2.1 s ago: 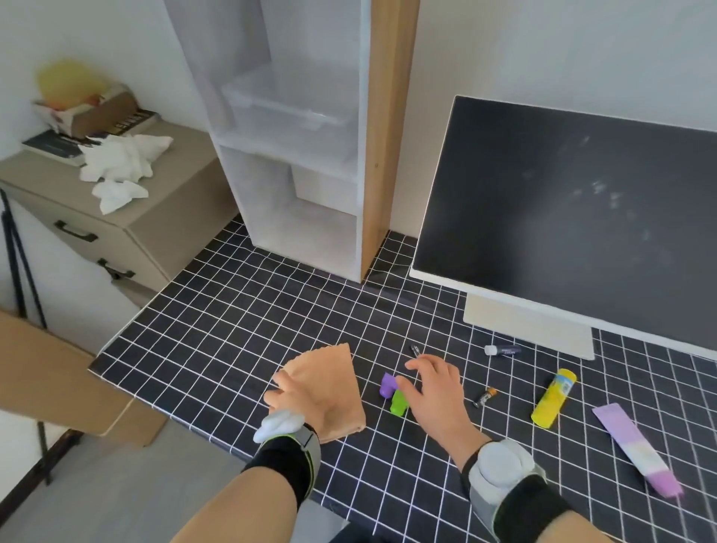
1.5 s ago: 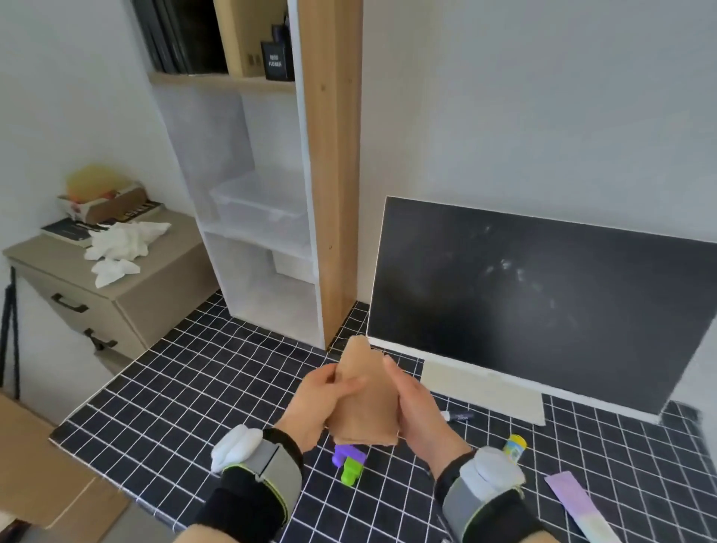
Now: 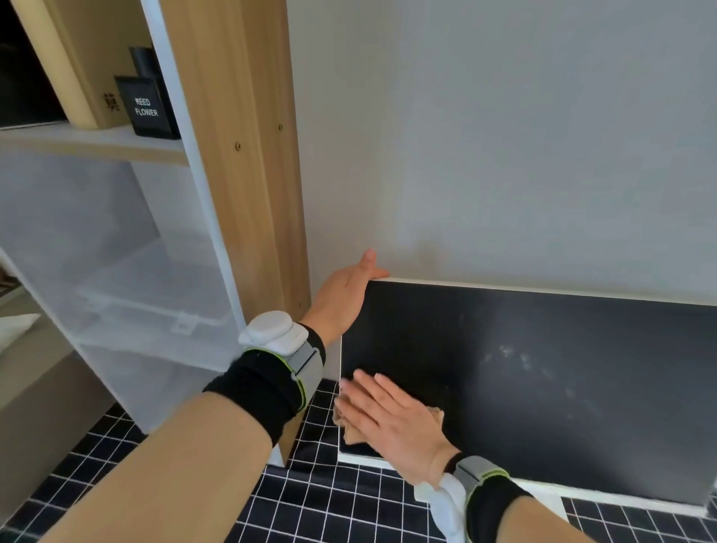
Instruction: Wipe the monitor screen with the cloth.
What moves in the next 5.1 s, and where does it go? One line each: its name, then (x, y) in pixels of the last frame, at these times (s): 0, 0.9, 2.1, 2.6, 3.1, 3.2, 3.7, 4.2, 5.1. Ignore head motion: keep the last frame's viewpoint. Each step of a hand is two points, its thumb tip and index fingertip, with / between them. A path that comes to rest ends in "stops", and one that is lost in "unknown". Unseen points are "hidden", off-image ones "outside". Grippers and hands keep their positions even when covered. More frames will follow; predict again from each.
tan cloth: (375, 423) (379, 450) (373, 346) (418, 487) (535, 416) (565, 410) (513, 334) (685, 396) (634, 487)
left hand: (369, 252)/(393, 273) (358, 241)/(395, 274) (346, 228)/(388, 261) (383, 244)/(393, 272) (515, 262)/(479, 301) (508, 262)/(492, 286) (509, 248)/(505, 282) (510, 258)/(504, 284) (525, 270)/(477, 293)
right hand: (372, 432)/(346, 394) (389, 473)/(353, 439) (363, 327)/(358, 291) (401, 486)/(376, 449) (570, 387)/(541, 371) (609, 387)/(571, 371) (466, 344)/(476, 306) (673, 379)/(701, 357) (622, 472)/(661, 470)

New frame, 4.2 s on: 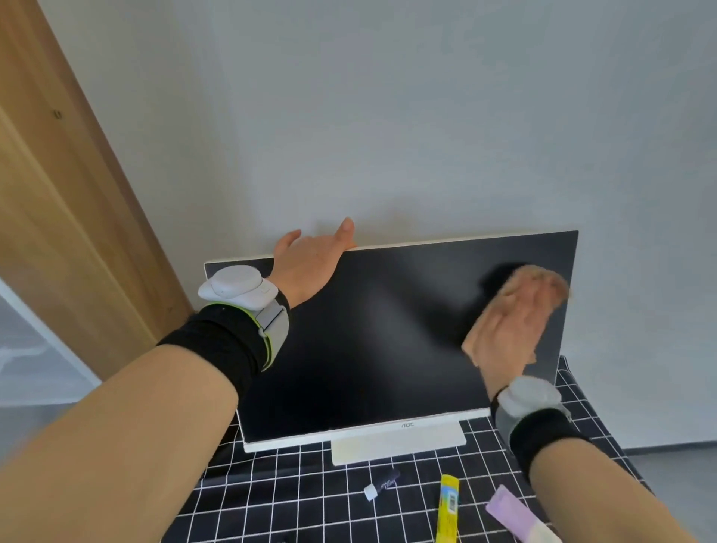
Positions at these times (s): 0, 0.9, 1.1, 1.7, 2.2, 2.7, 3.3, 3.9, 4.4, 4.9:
tan cloth: (515, 310) (499, 395) (439, 395) (535, 326) (548, 336) (521, 279) (523, 287) (456, 279) (464, 276) (316, 288)
left hand: (346, 219)/(359, 246) (356, 228)/(340, 260) (360, 229)/(340, 259) (362, 232)/(348, 272) (361, 228)/(357, 252) (362, 224)/(356, 255) (337, 223)/(354, 246) (342, 228)/(344, 257) (198, 307)/(224, 304) (193, 316)/(224, 305)
right hand: (505, 299)/(523, 276) (489, 386)/(519, 375) (420, 385)/(460, 376) (569, 302)/(581, 303) (584, 313)/(581, 303) (522, 262)/(558, 262) (523, 278)/(556, 257) (423, 222)/(440, 244) (428, 221)/(448, 244) (261, 244)/(295, 246)

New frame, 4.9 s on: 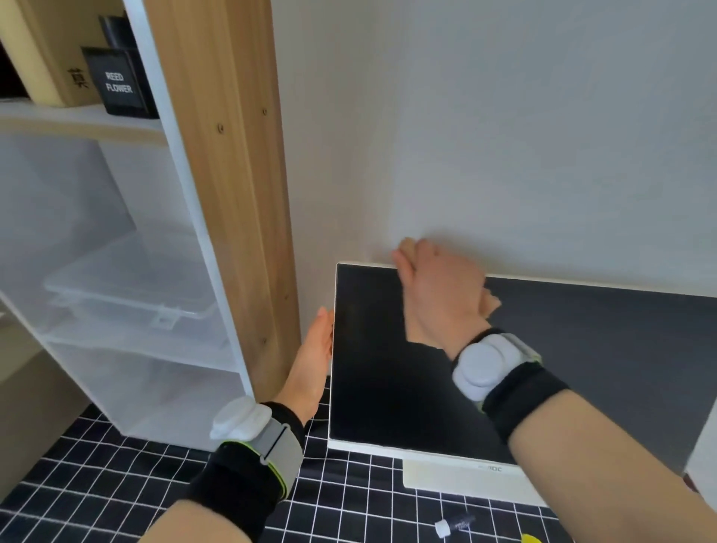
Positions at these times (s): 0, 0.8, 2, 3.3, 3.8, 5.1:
tan cloth: (443, 308) (372, 298) (337, 443) (506, 480) (671, 513) outside
left hand: (329, 313)/(349, 306) (394, 296)/(370, 246) (341, 422)/(341, 413) (495, 457)/(478, 462) (659, 485)/(656, 490) (543, 413)/(563, 434)
right hand: (399, 254)/(424, 261) (426, 243)/(441, 263) (417, 248)/(449, 284) (600, 265)/(614, 305) (590, 264)/(611, 308) outside/(716, 377)

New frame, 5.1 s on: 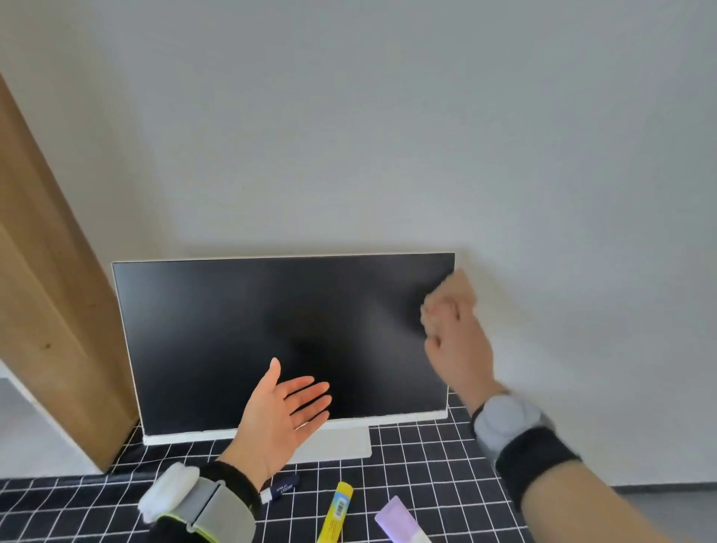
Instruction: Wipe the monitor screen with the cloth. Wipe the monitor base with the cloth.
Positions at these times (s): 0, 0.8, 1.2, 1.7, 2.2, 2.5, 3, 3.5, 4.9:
tan cloth: (448, 299) (335, 293) (256, 300) (170, 378) (191, 298) (256, 398) (450, 325) (209, 430) outside
yellow glue stick: (336, 513) (336, 513) (336, 513) (336, 513) (336, 513) (336, 513) (336, 513) (336, 513) (313, 524)
left hand: (282, 361)/(316, 379) (83, 302)/(115, 314) (86, 297)/(140, 309) (78, 294)/(147, 307) (78, 294)/(144, 306) (97, 272)/(104, 259) (257, 250)/(275, 258) (260, 258)/(274, 254) outside/(109, 539)
right hand: (440, 339)/(436, 314) (315, 326)/(318, 312) (260, 327)/(241, 309) (163, 411)/(145, 407) (190, 328)/(164, 320) (262, 424)/(238, 419) (425, 362)/(433, 330) (222, 475)/(205, 451) outside

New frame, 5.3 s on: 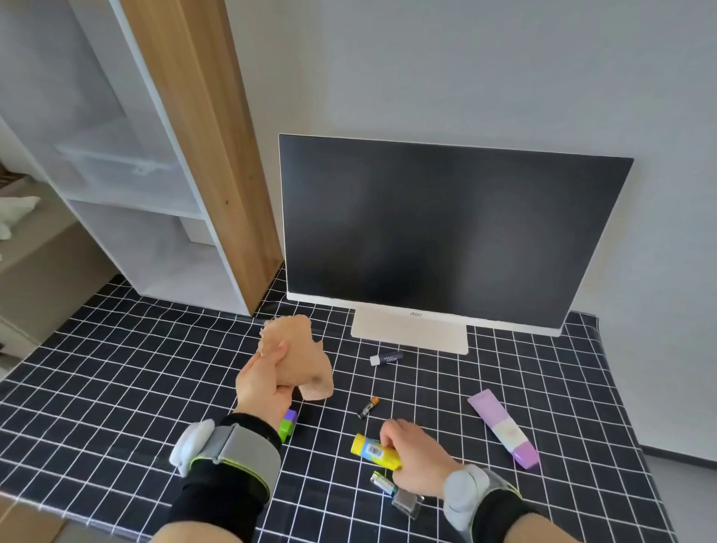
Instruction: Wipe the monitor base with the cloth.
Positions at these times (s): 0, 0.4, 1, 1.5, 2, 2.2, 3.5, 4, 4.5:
tan cloth: (296, 355) (290, 349) (302, 356) (362, 362) (428, 341) (407, 350) (422, 347) hidden hidden
small dark paint tube with white cap: (387, 358) (382, 359) (364, 412) (365, 437) stops
left hand: (291, 343)/(280, 340) (282, 338)/(274, 333) (295, 345)/(286, 344) (360, 352)/(359, 342) (335, 348)/(310, 327) (333, 385)/(300, 335) (314, 376)/(305, 332) (311, 373)/(306, 329) (304, 376)/(294, 328)
right hand: (400, 465)/(387, 442) (379, 377)/(382, 352) (363, 411)/(363, 401) (379, 330)/(357, 343) (416, 347)/(429, 329) (399, 356)/(422, 330) (424, 317)/(440, 324) unknown

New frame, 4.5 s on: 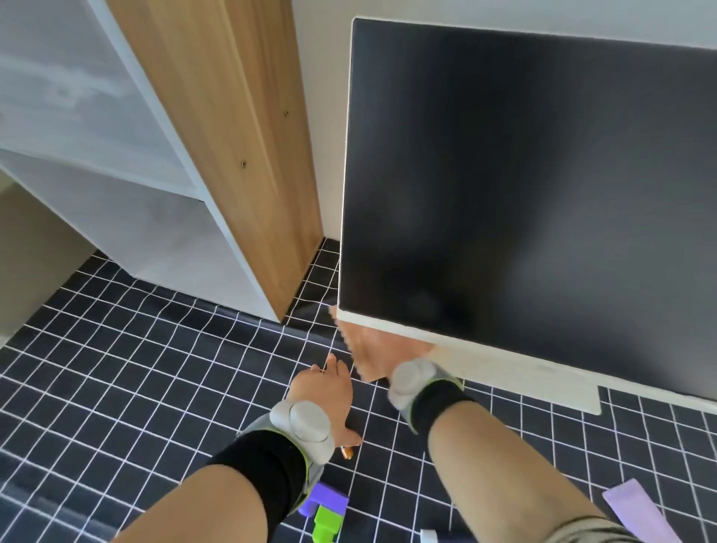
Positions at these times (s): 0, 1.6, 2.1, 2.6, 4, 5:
tan cloth: hidden (598, 420) (519, 398) (395, 357) (629, 398) (625, 405)
left hand: (357, 431)/(342, 350) (436, 445)/(405, 371) (420, 440)/(404, 367) (377, 425)/(380, 389) (516, 493)/(482, 409) (510, 487)/(489, 405)

